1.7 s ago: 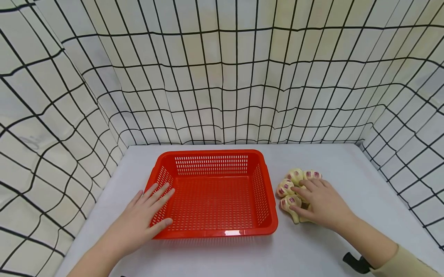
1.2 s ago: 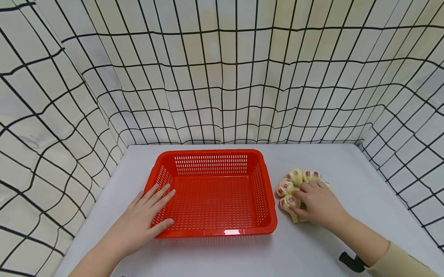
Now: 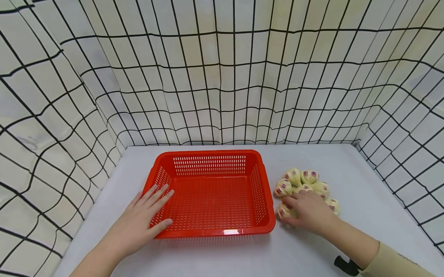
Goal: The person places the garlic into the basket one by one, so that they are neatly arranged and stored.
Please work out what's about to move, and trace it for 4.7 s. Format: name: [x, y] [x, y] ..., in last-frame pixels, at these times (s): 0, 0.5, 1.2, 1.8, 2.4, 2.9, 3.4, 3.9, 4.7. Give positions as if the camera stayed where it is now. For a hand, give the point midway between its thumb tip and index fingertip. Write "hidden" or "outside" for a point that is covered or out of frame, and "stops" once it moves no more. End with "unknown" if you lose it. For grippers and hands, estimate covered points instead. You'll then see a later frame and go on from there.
garlic bulb: [285, 212] [286, 211] [290, 214] [288, 212] [289, 211] [288, 210] [291, 199] [285, 179] [249, 160]
right hand: [272, 210] [272, 210] [275, 214] [275, 211] [283, 208] [282, 207] [286, 193] [278, 172] [240, 154]

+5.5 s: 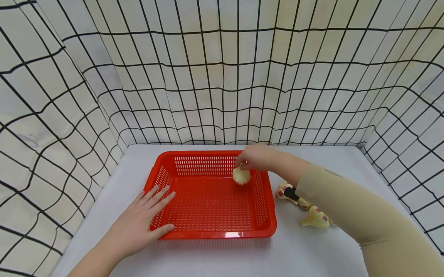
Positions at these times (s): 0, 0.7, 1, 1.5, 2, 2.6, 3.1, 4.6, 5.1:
right hand: [231, 169] [236, 171] [235, 173] [233, 169] [245, 166] [272, 180] [278, 188] [268, 196] [268, 199]

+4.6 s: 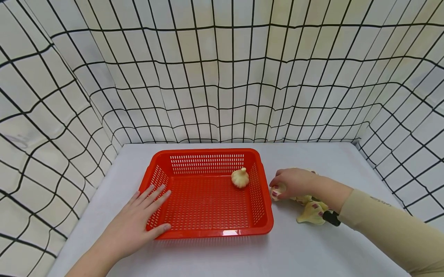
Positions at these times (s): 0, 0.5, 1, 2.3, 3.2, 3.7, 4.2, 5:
garlic bulb: [278, 192] [278, 194] [277, 193] [280, 194] [283, 185] [281, 168] [266, 158] [227, 158]
right hand: [265, 194] [265, 197] [263, 194] [275, 191] [277, 179] [274, 160] [258, 151] [216, 150]

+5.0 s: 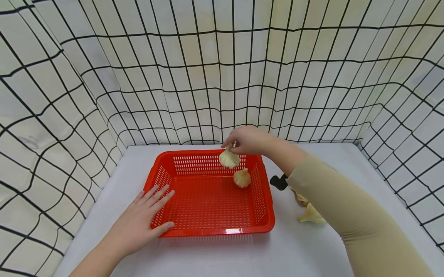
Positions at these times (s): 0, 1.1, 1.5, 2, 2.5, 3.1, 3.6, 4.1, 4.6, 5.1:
garlic bulb: [229, 158] [224, 176] stops
right hand: [218, 150] [214, 169] [215, 171] [215, 168] [224, 157] [257, 164] [280, 169] [281, 173] [277, 175] [272, 177]

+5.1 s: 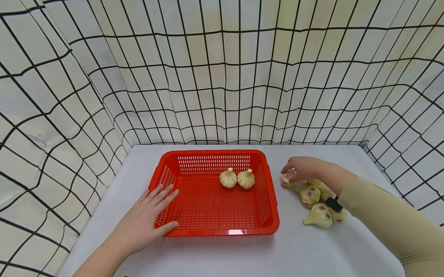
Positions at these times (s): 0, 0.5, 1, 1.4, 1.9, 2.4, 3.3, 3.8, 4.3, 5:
garlic bulb: [289, 178] [287, 180] [287, 182] [288, 182] [289, 181] [289, 181] [288, 173] [287, 161] [280, 150] [252, 163]
right hand: [276, 178] [272, 180] [273, 184] [274, 183] [282, 175] [284, 173] [283, 166] [283, 155] [277, 145] [247, 156]

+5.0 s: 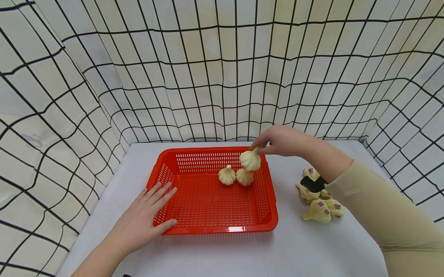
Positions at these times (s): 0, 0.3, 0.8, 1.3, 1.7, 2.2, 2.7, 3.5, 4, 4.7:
garlic bulb: [250, 160] [247, 172] [247, 188] [247, 194] stops
right hand: [245, 153] [241, 165] [238, 180] [238, 187] [237, 188] [237, 190] [239, 184] [265, 175] [288, 182] [304, 196]

